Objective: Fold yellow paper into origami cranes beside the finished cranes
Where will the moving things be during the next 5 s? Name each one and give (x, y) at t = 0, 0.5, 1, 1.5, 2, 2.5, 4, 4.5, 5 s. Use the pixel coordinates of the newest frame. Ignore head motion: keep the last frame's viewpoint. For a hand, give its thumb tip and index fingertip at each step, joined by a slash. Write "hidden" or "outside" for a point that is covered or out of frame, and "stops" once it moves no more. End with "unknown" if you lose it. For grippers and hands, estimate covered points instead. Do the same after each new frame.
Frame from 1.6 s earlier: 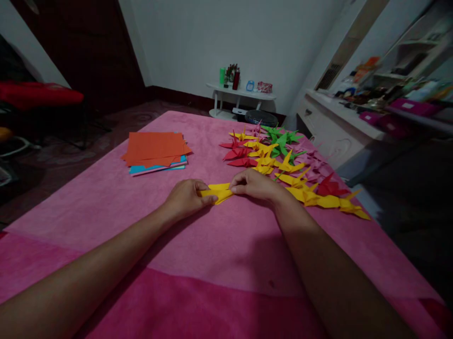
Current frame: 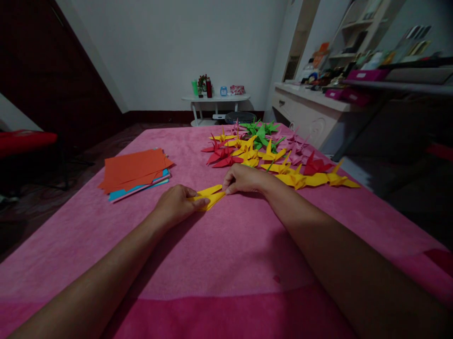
yellow folded origami paper: (211, 196) (210, 196) (210, 196) (210, 196) (204, 198) (204, 199) (193, 205) (191, 206) (195, 205)
right hand: (228, 193)/(223, 192) (225, 195)/(221, 196) (224, 196)/(223, 197) (224, 197)/(225, 196) (218, 201)/(213, 201) (213, 202)/(210, 196) (205, 207)/(206, 208) (202, 204)/(200, 206) (202, 203)/(200, 206)

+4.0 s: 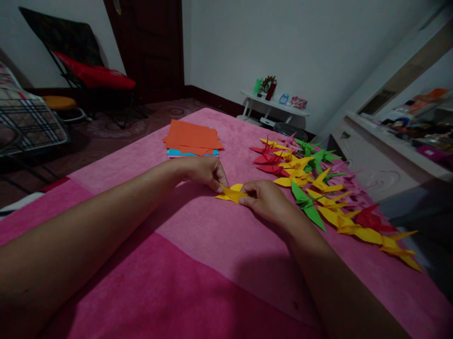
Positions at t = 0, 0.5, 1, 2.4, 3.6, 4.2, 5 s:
left hand: (221, 194)/(228, 194) (225, 198)/(224, 194) (230, 200)/(227, 202) (218, 200)/(219, 202) (217, 206)/(221, 199) (222, 203)/(217, 201) (227, 187)/(228, 186)
right hand: (242, 200)/(241, 201) (241, 196)/(238, 197) (242, 196)/(238, 197) (240, 201)/(238, 194) (238, 200)/(234, 197) (235, 200)/(234, 199) (237, 191)/(235, 193)

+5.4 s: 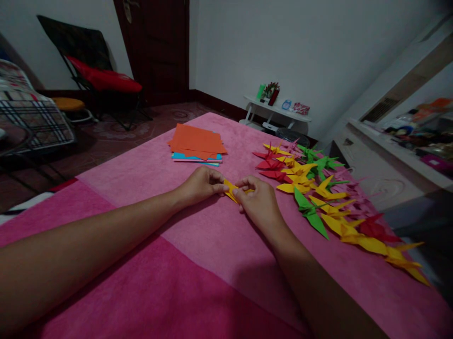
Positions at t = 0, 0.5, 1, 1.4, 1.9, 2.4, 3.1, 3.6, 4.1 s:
left hand: (229, 190)/(229, 192) (230, 184)/(227, 184) (228, 188)/(228, 186) (229, 189)/(228, 184) (224, 190)/(229, 182) (229, 186)/(227, 190) (224, 189)/(222, 192) (224, 191)/(223, 193) (225, 192)/(224, 187)
right hand: (236, 190)/(234, 189) (229, 189)/(229, 190) (233, 190)/(231, 194) (232, 190)/(227, 190) (232, 191)/(223, 191) (233, 191)/(228, 190) (235, 193)/(232, 196) (233, 192)/(230, 189) (232, 194)/(232, 190)

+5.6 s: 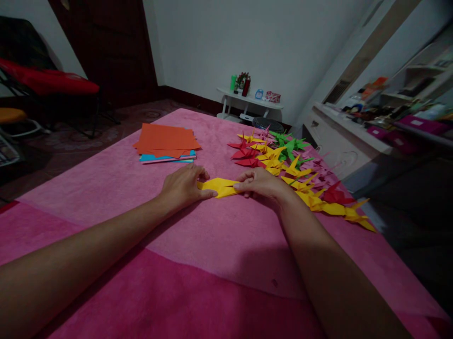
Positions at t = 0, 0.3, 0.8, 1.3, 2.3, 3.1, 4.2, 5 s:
yellow folded origami paper: (221, 187) (221, 185) (214, 162) (223, 179) (219, 190) (220, 197) (215, 201) (214, 202)
left hand: (215, 193)/(206, 180) (216, 192)/(208, 173) (212, 163)/(200, 154) (224, 173)/(224, 177) (227, 175)/(225, 185) (229, 180)/(225, 185) stops
right hand: (233, 185)/(237, 186) (230, 190)/(233, 189) (216, 168)/(221, 171) (224, 177)/(225, 172) (224, 178)/(229, 176) (228, 172)/(229, 171) (230, 171)/(227, 172) (234, 167)/(230, 173)

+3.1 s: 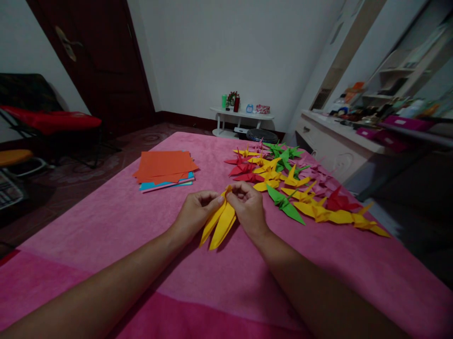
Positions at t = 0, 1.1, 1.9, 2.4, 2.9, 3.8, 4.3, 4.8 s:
yellow folded origami paper: (221, 219) (217, 225) (216, 226) (218, 233) (217, 219) (223, 207) (220, 198) (220, 205)
left hand: (228, 202)/(226, 206) (226, 200)/(225, 204) (225, 201)/(225, 204) (228, 208)/(226, 210) (222, 197)/(219, 199) (221, 201)/(220, 191) (217, 198)/(212, 185) (217, 198)/(212, 187)
right hand: (227, 193)/(228, 191) (228, 192)/(225, 193) (232, 187)/(228, 194) (228, 191)/(232, 206) (218, 195)/(226, 203) (224, 192)/(227, 191) (225, 195)/(229, 198) (221, 195)/(224, 193)

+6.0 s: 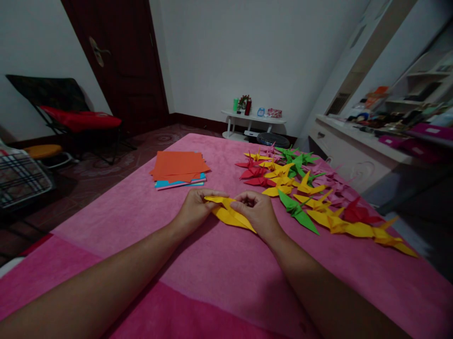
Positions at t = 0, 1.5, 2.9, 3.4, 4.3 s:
yellow folded origami paper: (230, 213) (235, 224) (239, 214) (236, 205) (229, 209)
left hand: (224, 204)/(229, 197) (227, 200)/(229, 206) (223, 184)/(231, 192) (239, 204)/(236, 202) (231, 198)/(229, 210)
right hand: (228, 203)/(234, 204) (228, 203)/(231, 206) (236, 195)/(240, 198) (240, 192)/(243, 194) (232, 199)/(231, 197)

